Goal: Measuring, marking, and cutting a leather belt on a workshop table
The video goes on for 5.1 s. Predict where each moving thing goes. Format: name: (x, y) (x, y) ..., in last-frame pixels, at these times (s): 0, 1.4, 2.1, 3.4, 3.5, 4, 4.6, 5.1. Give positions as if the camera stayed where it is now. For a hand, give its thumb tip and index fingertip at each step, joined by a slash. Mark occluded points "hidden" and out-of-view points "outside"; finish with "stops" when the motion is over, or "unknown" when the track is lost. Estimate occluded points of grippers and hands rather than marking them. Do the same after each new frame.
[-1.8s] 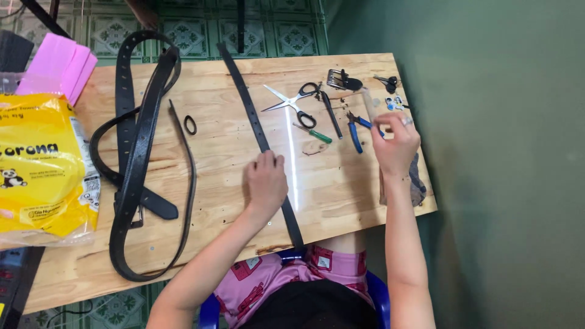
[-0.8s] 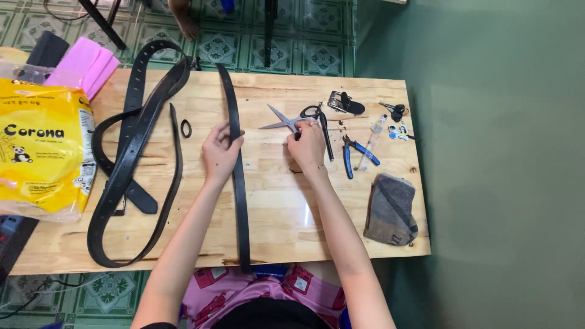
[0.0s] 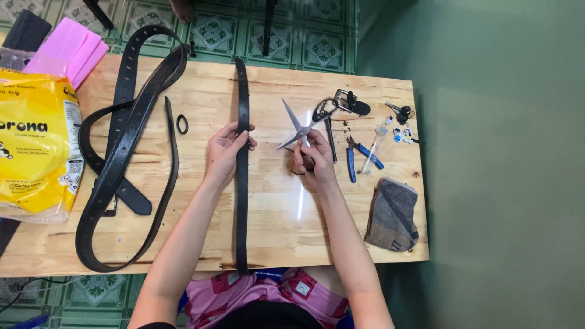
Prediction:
black leather belt strap: (242, 163) (250, 158) (254, 158) (260, 155) (262, 157) (261, 158) (256, 155) (252, 158)
black-handled scissors: (303, 133) (316, 130) (312, 131) (303, 131) (304, 132) (303, 134) (292, 143) (284, 148)
left hand: (248, 132)/(246, 122) (246, 142)/(250, 128) (251, 143)/(253, 131) (269, 161)/(263, 130) (274, 169)/(266, 128) (262, 146)/(261, 129) (264, 145)/(252, 126) (260, 144)/(254, 133)
right hand: (301, 148)/(301, 133) (321, 134)/(313, 137) (316, 137)/(308, 134) (306, 141)/(300, 129) (307, 140)/(300, 128) (305, 142)/(299, 129) (296, 154)/(291, 140) (287, 158)/(281, 145)

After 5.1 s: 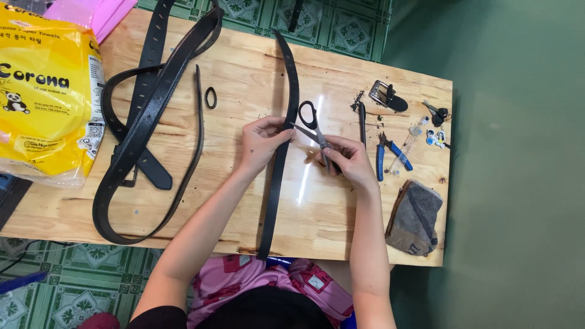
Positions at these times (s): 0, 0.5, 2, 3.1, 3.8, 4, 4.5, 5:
black leather belt strap: (283, 144) (284, 144) (273, 150) stops
black-handled scissors: (320, 139) (321, 137) (302, 135) (297, 129) (296, 137) (296, 135) (295, 137) (298, 132)
left hand: (294, 131)/(288, 118) (295, 129)/(292, 118) (282, 124)/(292, 127) (284, 123)/(289, 131) (285, 127)/(291, 113) (281, 126)/(287, 110) (282, 128)/(288, 109) (280, 132)/(287, 107)
right hand: (322, 151)/(318, 136) (324, 149)/(321, 135) (320, 153)/(302, 136) (328, 147)/(320, 138) (326, 146)/(311, 135) (327, 147)/(311, 132) (322, 140)/(310, 134) (317, 143)/(307, 134)

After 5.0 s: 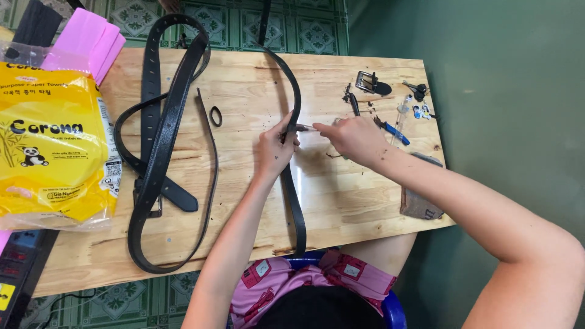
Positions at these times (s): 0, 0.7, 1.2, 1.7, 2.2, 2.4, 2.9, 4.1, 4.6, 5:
black-handled scissors: (309, 129) (310, 132) (313, 134) (314, 135) (308, 134) (315, 129) (313, 130) (316, 130) (319, 133) (321, 137)
left hand: (292, 132)/(294, 108) (295, 128)/(296, 110) (296, 133)/(297, 114) (296, 133)/(299, 112) (293, 132)/(292, 112) (291, 130)/(294, 110) (289, 130)/(290, 110) (288, 127)/(289, 108) (288, 125)/(287, 111) (293, 127)/(292, 121)
right hand: (328, 134)/(317, 129) (335, 129)/(317, 123) (340, 132)/(318, 123) (335, 134)/(320, 128) (331, 140)/(315, 128) (320, 133)/(310, 129) (317, 138)/(309, 129) (317, 133)/(311, 139) (326, 144)/(323, 126) (331, 147)/(330, 136)

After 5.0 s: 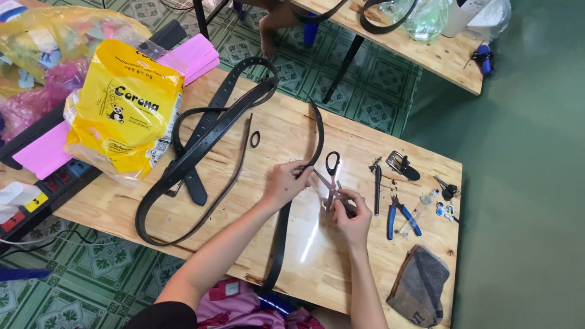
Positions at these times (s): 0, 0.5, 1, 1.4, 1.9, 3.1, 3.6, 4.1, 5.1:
right hand: (337, 201)/(339, 191) (335, 208)/(335, 192) (335, 208)/(336, 187) (328, 216)/(330, 191) (322, 213)/(328, 193) (344, 203)/(344, 190) stops

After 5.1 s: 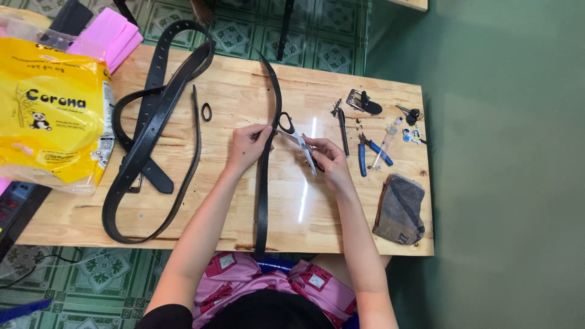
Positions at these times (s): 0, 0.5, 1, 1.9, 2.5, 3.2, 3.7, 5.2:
black leather belt strap: (266, 152) (265, 159) (263, 160) (262, 160) stops
black-handled scissors: (301, 141) (297, 145) (296, 146) (292, 148) (293, 151) (291, 150) stops
left hand: (271, 129)/(277, 130) (272, 137)/(273, 128) (269, 135)/(270, 127) (266, 137)/(265, 128) stops
right hand: (310, 153)/(306, 140) (307, 156)/(304, 144) (306, 157)/(299, 150) (302, 163)/(300, 144) (300, 166)/(298, 147) (298, 169)/(295, 149) (294, 166)/(296, 148) (290, 164)/(293, 150)

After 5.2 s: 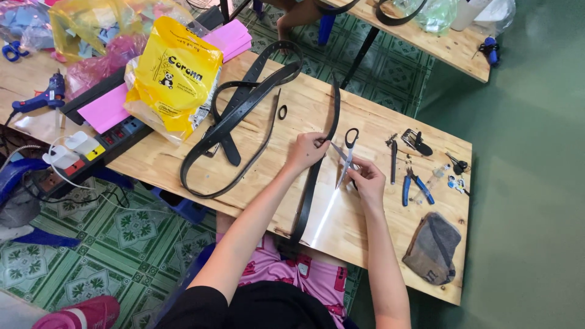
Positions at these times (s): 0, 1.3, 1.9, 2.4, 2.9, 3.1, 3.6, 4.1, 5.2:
black leather belt strap: (317, 161) (322, 152) (337, 147) (336, 149) (329, 147) (324, 148) (325, 146) (323, 148) (328, 144)
black-handled scissors: (347, 159) (349, 157) (365, 152) (365, 154) (366, 153) (364, 151) (366, 152) (365, 153) (361, 149)
left hand: (327, 143)/(329, 137) (330, 141)/(331, 134) (343, 134)/(346, 128) (343, 140)/(350, 128) (342, 129)/(351, 124) (339, 133)/(344, 128) (341, 126)/(343, 128) (339, 130)/(342, 134) (336, 127)/(345, 128)
right hand: (346, 170)/(353, 159) (351, 163)/(354, 156) (366, 163)/(372, 147) (360, 163)/(368, 152) (361, 160)/(369, 151) (356, 160)/(365, 150) (360, 160)/(369, 151) (359, 160)/(368, 150) (359, 156)/(364, 148)

